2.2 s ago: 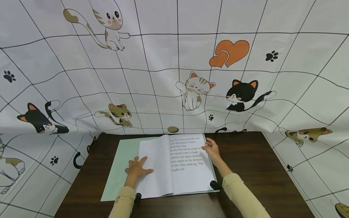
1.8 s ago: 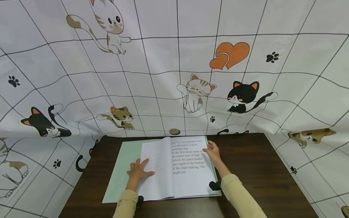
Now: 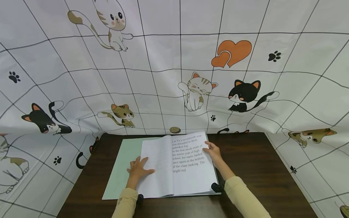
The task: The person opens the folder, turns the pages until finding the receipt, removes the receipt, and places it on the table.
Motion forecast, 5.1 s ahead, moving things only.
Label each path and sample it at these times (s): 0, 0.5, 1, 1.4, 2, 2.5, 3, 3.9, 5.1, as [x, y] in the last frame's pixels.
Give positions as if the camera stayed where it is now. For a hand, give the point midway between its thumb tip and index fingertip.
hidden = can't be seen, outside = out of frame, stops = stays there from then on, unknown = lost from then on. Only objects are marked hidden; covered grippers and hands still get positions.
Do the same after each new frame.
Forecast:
white page with dark printed text: [191, 163] [191, 162] [190, 162] [190, 161] [190, 160] [189, 161] [189, 161] [187, 161] [183, 159]
right hand: [201, 145] [200, 145] [199, 147] [198, 147] [197, 150] [197, 154] [197, 156] [192, 158] [185, 157]

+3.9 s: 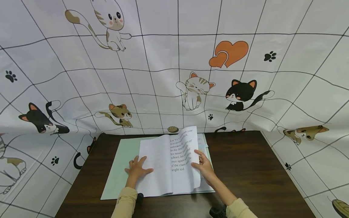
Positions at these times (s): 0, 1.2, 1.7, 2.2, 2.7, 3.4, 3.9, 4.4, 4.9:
white page with dark printed text: [185, 159] [182, 158] [180, 157] [179, 157] [179, 157] [176, 157] [173, 158] [171, 158] [166, 159]
right hand: [190, 156] [184, 156] [180, 155] [180, 155] [178, 155] [174, 159] [172, 161] [169, 162] [165, 163]

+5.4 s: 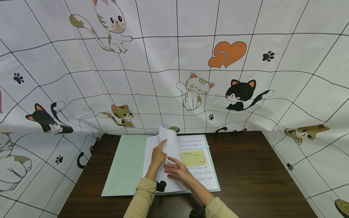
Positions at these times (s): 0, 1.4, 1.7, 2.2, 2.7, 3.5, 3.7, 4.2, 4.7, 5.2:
white page with dark printed text: [170, 158] [169, 161] [169, 161] [168, 162] [166, 162] [163, 163] [162, 163] stops
left hand: [163, 147] [162, 150] [162, 150] [162, 152] [161, 153] [156, 157] [155, 157] [153, 158] stops
right hand: [166, 163] [174, 158] [176, 157] [181, 155] [186, 155] [195, 152] [196, 152] stops

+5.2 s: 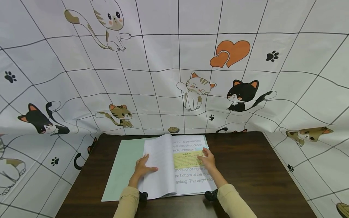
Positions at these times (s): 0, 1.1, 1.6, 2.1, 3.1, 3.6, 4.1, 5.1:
yellow paper receipt: [188, 159] [189, 160] [189, 159] [190, 159] [197, 157] [201, 157] [207, 154] [219, 156]
right hand: [199, 152] [197, 153] [195, 156] [197, 157] [203, 152] [206, 151] [212, 149] [224, 150]

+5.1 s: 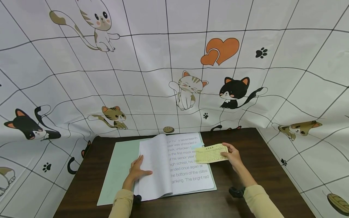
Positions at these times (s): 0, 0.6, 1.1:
yellow paper receipt: [212, 154] [221, 156] [225, 157]
right hand: [219, 148] [228, 151] [233, 151]

